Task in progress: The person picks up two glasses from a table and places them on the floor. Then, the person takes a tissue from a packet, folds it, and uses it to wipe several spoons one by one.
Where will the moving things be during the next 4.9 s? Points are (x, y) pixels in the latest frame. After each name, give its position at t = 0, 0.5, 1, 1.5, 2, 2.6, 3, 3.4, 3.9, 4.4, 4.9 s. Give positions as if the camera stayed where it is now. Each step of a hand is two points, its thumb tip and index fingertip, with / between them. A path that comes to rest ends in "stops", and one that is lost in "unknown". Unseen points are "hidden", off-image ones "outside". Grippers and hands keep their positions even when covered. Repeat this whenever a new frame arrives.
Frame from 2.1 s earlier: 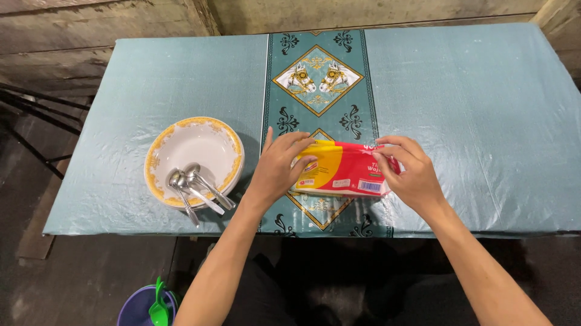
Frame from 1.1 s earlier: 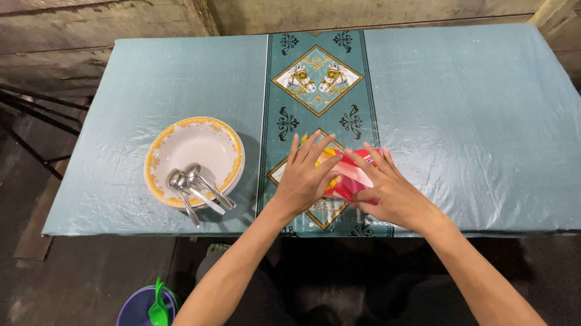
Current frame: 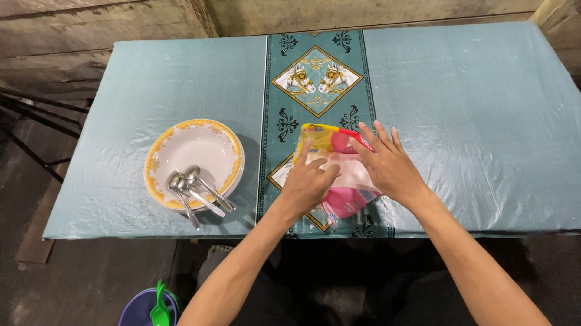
left hand: (339, 172)/(334, 172) (335, 170)/(339, 147) (333, 177)/(336, 143) (335, 174)/(330, 150) (333, 168)/(328, 154) (331, 165)/(327, 152) (330, 163)/(326, 151) (328, 162)/(326, 153) (326, 161)/(326, 152) (321, 156)/(325, 149) (322, 153)/(323, 144)
right hand: (359, 158)/(348, 142) (354, 149)/(342, 132) (360, 149)/(352, 129) (350, 166)/(346, 154) (348, 164)/(347, 155) (350, 163)/(348, 155) (353, 161)/(350, 153) (352, 160)/(350, 154) (352, 159)/(352, 154) (354, 156)/(355, 153) (358, 154)/(352, 147)

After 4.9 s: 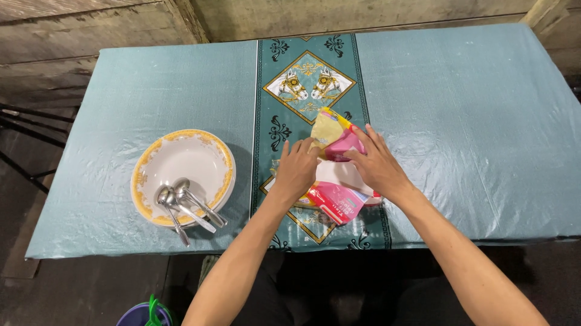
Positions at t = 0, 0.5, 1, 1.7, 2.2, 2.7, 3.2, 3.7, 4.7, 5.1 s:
red and yellow tissue packet: (337, 173) (337, 173) (338, 174) (338, 188) (341, 195) (344, 193) (338, 199) (337, 197) (329, 205) (329, 205)
white tissue: (338, 173) (337, 173) (338, 173) (341, 168) (342, 162) (346, 158) (342, 154) (351, 150) (346, 171) (332, 161)
left hand: (316, 161)/(317, 151) (318, 169)/(317, 162) (317, 165)/(317, 158) (317, 152)/(315, 144) (340, 177)/(341, 172) (342, 170)/(338, 160) (336, 162)/(331, 147) (320, 155)/(319, 142) (313, 146)/(315, 144) (293, 148)/(295, 143)
right hand: (352, 162)/(346, 154) (350, 165)/(349, 159) (352, 162)/(353, 158) (355, 145)/(361, 140) (354, 136)/(359, 133) (359, 135)/(361, 134) (363, 126)/(365, 125) (380, 116)/(381, 116) (336, 187)/(358, 123) (358, 166)/(374, 147)

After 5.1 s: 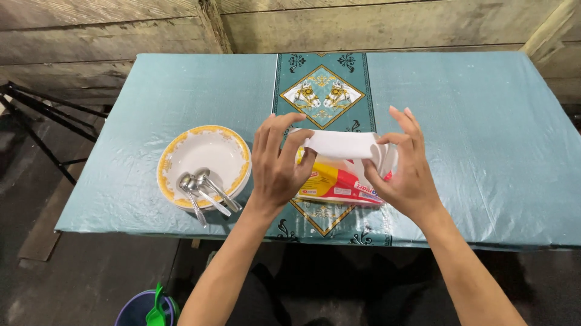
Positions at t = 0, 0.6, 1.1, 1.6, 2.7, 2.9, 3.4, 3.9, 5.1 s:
red and yellow tissue packet: (338, 179) (338, 179) (338, 179) (338, 179) (338, 179) (338, 179) (338, 179) (343, 174) (377, 175)
white tissue: (343, 146) (344, 178) (348, 179) (348, 191) (322, 198) (321, 208) (322, 222) stops
left hand: (307, 140)/(311, 134) (313, 191)/(317, 191) (310, 200)/(330, 184) (319, 190)/(318, 190) (294, 205)/(303, 200) (294, 222)/(298, 221) (299, 234)/(296, 219) (317, 184)/(296, 167) (337, 155)/(332, 149)
right hand: (365, 160)/(380, 143) (347, 217)/(367, 166) (368, 180)/(371, 178) (369, 188)/(369, 187) (368, 207)/(362, 200) (357, 225)/(354, 221) (351, 231)/(352, 224) (377, 188)/(395, 170) (426, 175)/(428, 178)

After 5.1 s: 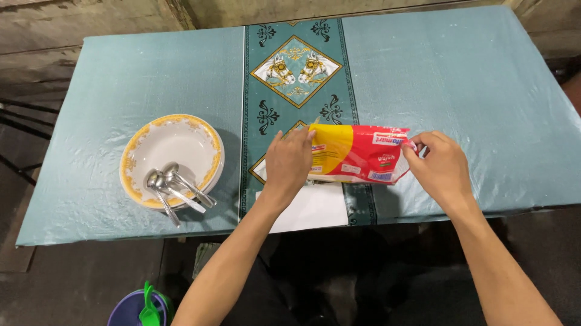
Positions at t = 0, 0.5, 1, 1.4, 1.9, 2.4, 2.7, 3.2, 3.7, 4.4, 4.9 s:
red and yellow tissue packet: (356, 154) (421, 157) (412, 160) (422, 161) stops
white tissue: (307, 207) (307, 207) (307, 207) (304, 189) (302, 187) (292, 185) (281, 188) (269, 185) (274, 168) (278, 163) (278, 163)
left hand: (314, 134)/(308, 129) (384, 126)/(385, 118) (353, 174)/(342, 152) (328, 233)/(322, 197) (336, 219)/(335, 209) (306, 212)/(307, 208) (281, 210)/(283, 206) (268, 190)/(268, 188) (269, 165)/(267, 163) (270, 163)/(267, 155) (270, 164)/(268, 155)
right hand: (408, 148)/(410, 150) (480, 155)/(478, 162) (444, 147)/(442, 131) (349, 195)/(342, 185) (348, 213)/(335, 190) (345, 209)/(332, 189) (326, 203)/(319, 199) (306, 179)/(303, 176) (302, 155)/(301, 154) (304, 154)/(304, 149) (304, 154)/(304, 147)

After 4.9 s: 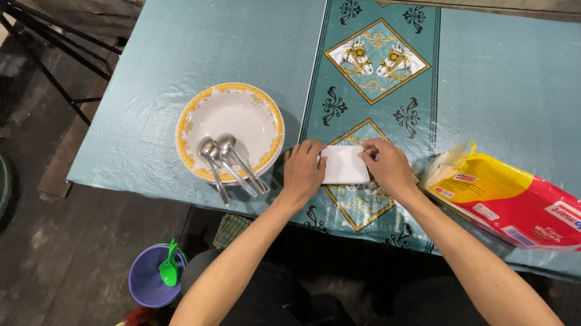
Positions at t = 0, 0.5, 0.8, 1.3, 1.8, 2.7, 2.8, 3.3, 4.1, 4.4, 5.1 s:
left hand: (324, 158)/(324, 148) (348, 178)/(345, 157) (346, 179)/(345, 156) (328, 172)/(328, 150) (321, 186)/(334, 178) (336, 186)/(334, 176) (333, 180)/(333, 172) (330, 164)/(329, 152) (330, 162)/(328, 151) (328, 160)/(327, 151) (349, 189)/(337, 157)
right hand: (363, 156)/(363, 148) (361, 155)/(361, 152) (352, 166)/(353, 147) (352, 200)/(358, 171) (351, 189)/(354, 172) (364, 178)/(358, 173) (361, 176)/(357, 170) (357, 159)/(355, 155) (356, 156)/(354, 150) (356, 154)/(354, 150) (341, 179)/(338, 157)

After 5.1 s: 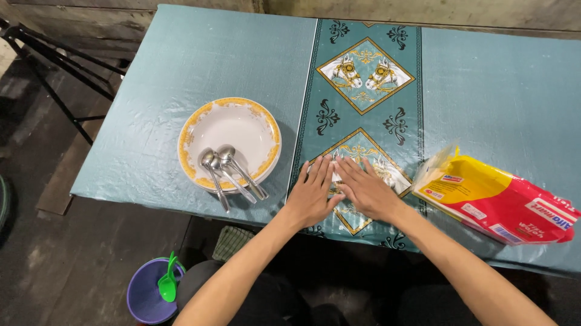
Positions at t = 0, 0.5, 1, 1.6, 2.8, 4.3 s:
metal spoon: (241, 170) (241, 170) (241, 170) (241, 170) (244, 168) (264, 148)
left hand: (345, 196)/(332, 166) (339, 197)/(326, 165) (346, 205)/(331, 169) (336, 195)/(315, 164) (231, 158)/(228, 163) (262, 146)/(247, 135)
right hand: (337, 186)/(333, 166) (338, 191)/(334, 166) (340, 192)/(335, 167) (337, 183)/(336, 161) (249, 164)/(256, 166) (281, 157)/(283, 160)

